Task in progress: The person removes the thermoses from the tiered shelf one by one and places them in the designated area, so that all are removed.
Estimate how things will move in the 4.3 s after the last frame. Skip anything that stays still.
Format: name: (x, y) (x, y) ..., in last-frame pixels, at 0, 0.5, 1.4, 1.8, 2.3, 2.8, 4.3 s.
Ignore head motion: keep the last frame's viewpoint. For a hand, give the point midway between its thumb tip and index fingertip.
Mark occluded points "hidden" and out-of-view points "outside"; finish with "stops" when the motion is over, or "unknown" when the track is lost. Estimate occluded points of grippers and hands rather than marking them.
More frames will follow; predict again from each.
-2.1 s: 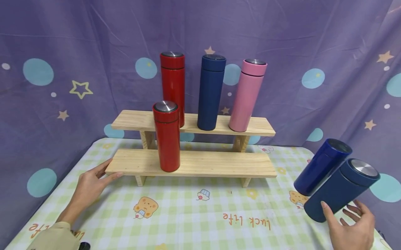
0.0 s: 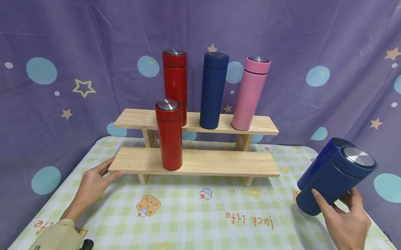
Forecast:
matte navy thermos with silver lid: (335, 181) (314, 171) (276, 154) (261, 149) (243, 143) (233, 138) (216, 136)
right hand: (324, 184) (302, 177) (268, 161) (252, 155) (235, 149) (225, 144) (210, 141)

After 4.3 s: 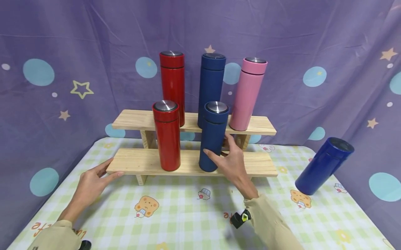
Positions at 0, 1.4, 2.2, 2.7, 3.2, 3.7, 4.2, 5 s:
right hand: (208, 141) (259, 169) (311, 187) (320, 176) (320, 171) (320, 170) (319, 170) (317, 166)

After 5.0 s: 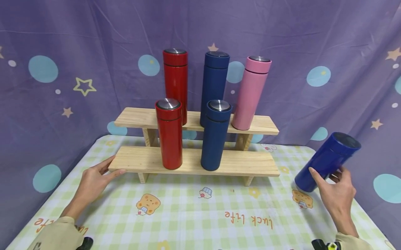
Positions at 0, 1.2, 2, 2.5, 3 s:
glossy royal blue thermos: (326, 162) (321, 149) (300, 147) (283, 145) (271, 142)
right hand: (319, 167) (311, 155) (291, 153) (276, 151) (263, 147)

